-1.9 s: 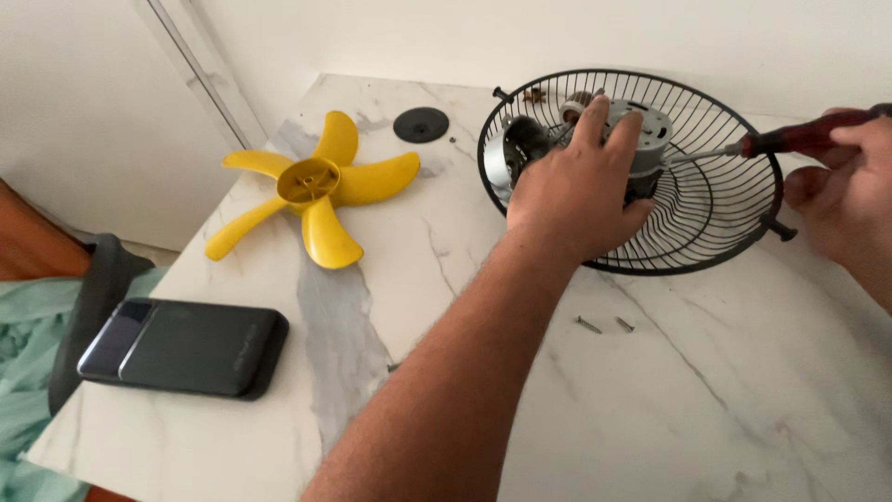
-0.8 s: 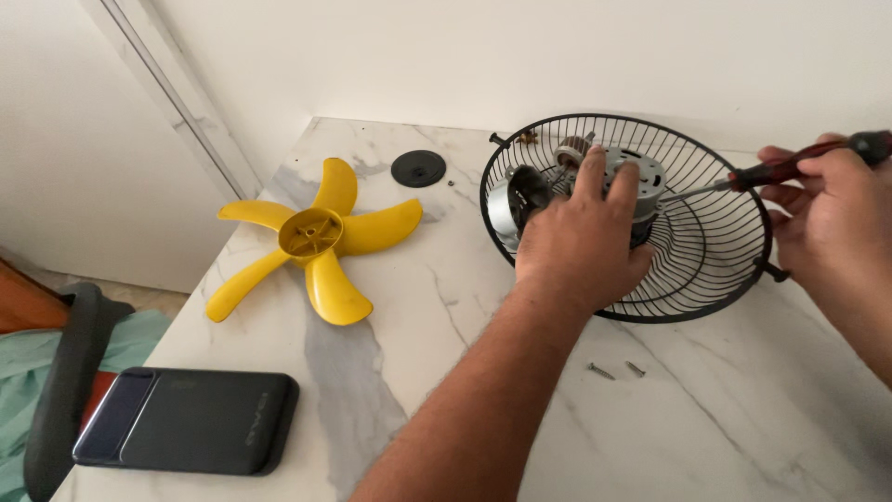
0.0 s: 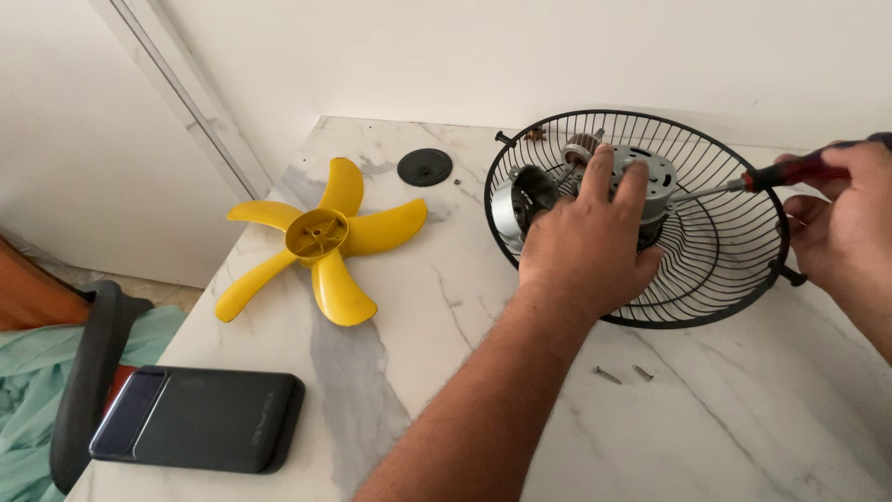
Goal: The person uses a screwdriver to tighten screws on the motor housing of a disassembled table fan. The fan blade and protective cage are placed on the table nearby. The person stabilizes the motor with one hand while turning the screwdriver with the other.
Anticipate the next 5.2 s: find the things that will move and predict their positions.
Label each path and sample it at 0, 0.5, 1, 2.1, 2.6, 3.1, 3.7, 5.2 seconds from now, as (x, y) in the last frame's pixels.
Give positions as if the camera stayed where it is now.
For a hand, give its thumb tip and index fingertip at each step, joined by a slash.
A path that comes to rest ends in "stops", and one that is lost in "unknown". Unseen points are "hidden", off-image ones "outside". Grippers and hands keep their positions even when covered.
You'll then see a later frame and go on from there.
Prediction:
red and black screwdriver: (769, 177) (785, 188) (770, 178) (776, 173) stops
right hand: (837, 159)/(808, 168) (843, 148)/(825, 165) (816, 146)/(804, 154) (813, 146)/(807, 159) (808, 156)/(790, 185) (802, 165)/(791, 170) (805, 161)/(794, 152) (812, 152)/(790, 165)

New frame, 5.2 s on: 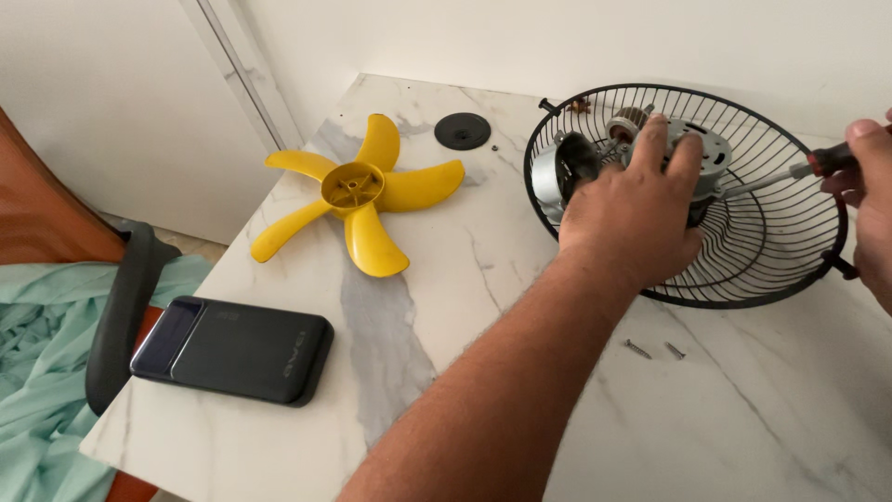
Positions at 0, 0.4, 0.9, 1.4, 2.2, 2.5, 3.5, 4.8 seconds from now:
right hand: (876, 147)/(849, 161) (866, 147)/(853, 150) (868, 141)/(852, 138) (866, 147)/(837, 168) (870, 145)/(834, 158) (868, 145)/(841, 155) (867, 148)/(840, 168) (868, 151)/(838, 167)

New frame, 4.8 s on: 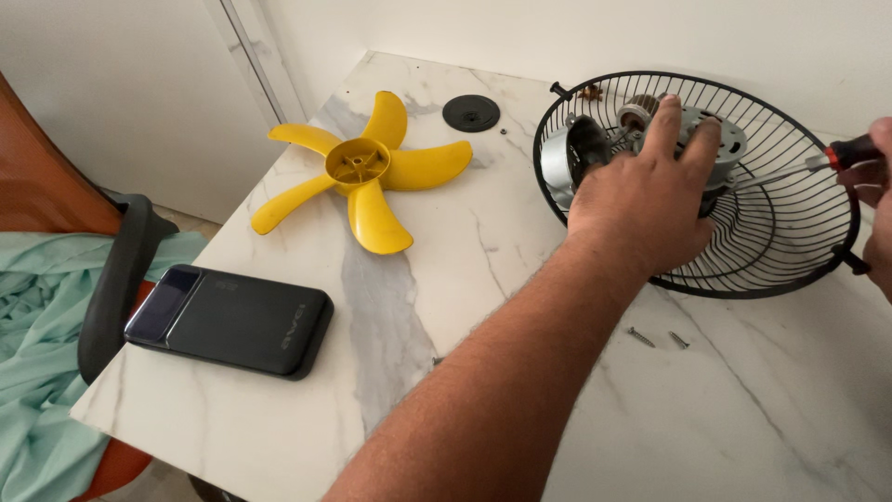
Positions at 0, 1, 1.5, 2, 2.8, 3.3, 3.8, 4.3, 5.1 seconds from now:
right hand: (880, 153)/(847, 169) (883, 170)/(842, 178) (880, 162)/(847, 160) (889, 161)/(847, 171) (883, 154)/(846, 168) (875, 138)/(843, 151) (880, 139)/(865, 146) (871, 141)/(882, 132) (886, 132)/outside

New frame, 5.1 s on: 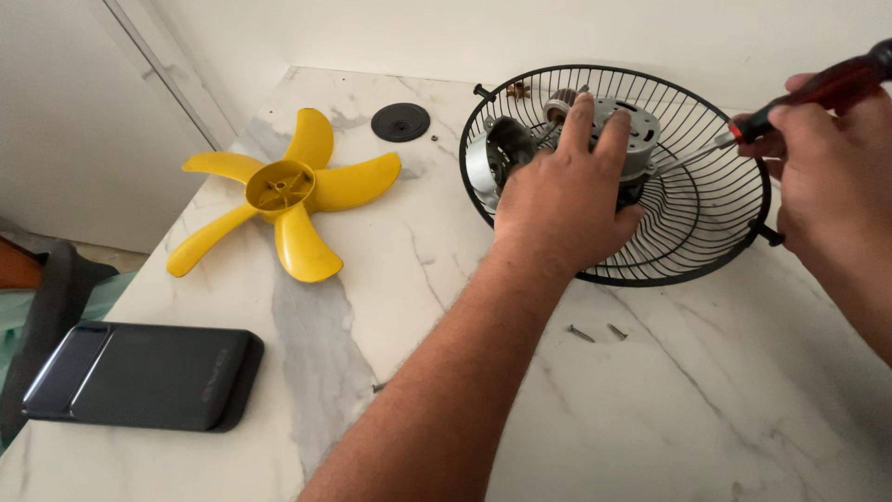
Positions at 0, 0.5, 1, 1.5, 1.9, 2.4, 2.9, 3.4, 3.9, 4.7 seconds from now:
right hand: (794, 108)/(799, 84) (783, 101)/(787, 103) (793, 104)/(791, 100) (792, 111)/(797, 99) (797, 111)/(806, 90) (794, 107)/(811, 92) (799, 114)/(806, 93) (799, 115)/(812, 86) stops

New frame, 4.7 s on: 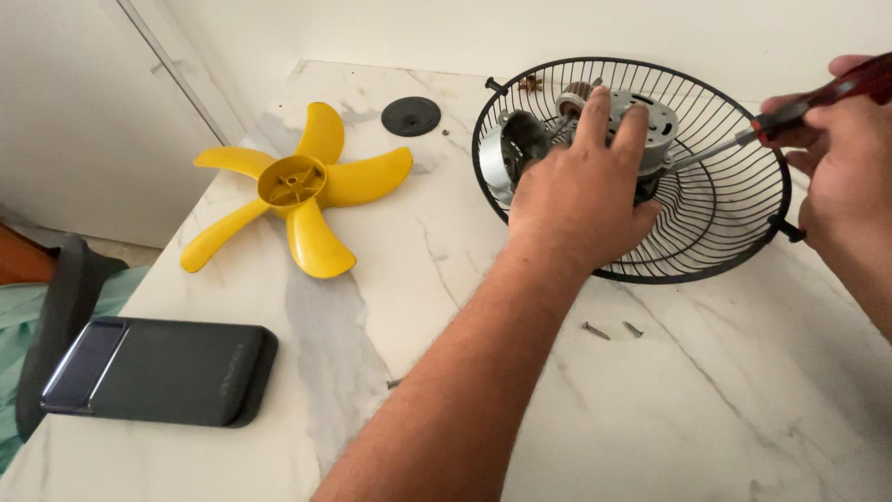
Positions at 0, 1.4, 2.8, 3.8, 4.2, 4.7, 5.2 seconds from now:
right hand: (821, 119)/(834, 83) (820, 111)/(818, 99) (817, 121)/(828, 90) (828, 118)/(837, 83) (819, 108)/(843, 65) (819, 95)/(815, 65) (818, 113)/(822, 85)

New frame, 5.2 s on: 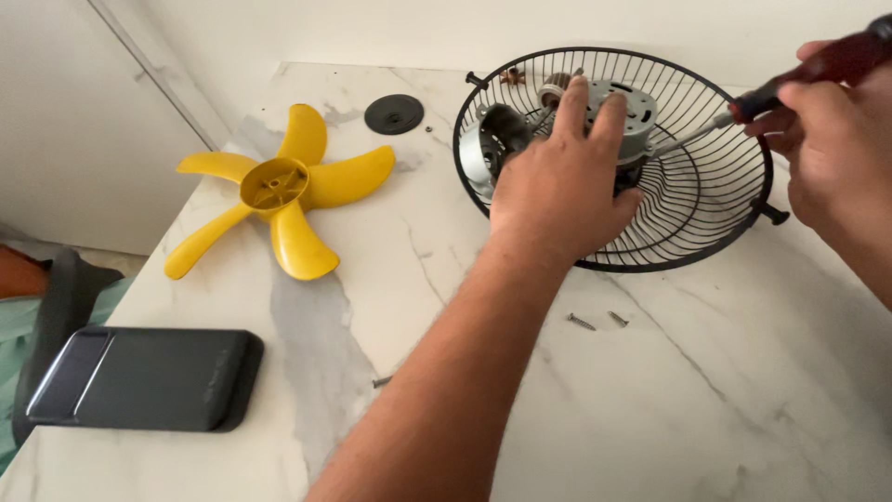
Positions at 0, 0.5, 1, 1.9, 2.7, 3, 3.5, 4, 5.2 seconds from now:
red and black screwdriver: (754, 105) (758, 111) (758, 114) (754, 120) (750, 121) (751, 123) (748, 121) stops
right hand: (802, 95)/(804, 67) (808, 83)/(823, 56) (808, 77)/(817, 70) (832, 90)/(828, 71) (822, 100)/(827, 80) (824, 76)/(810, 91) (828, 93)/(835, 70) (816, 92)/(811, 81) (817, 100)/(817, 84)

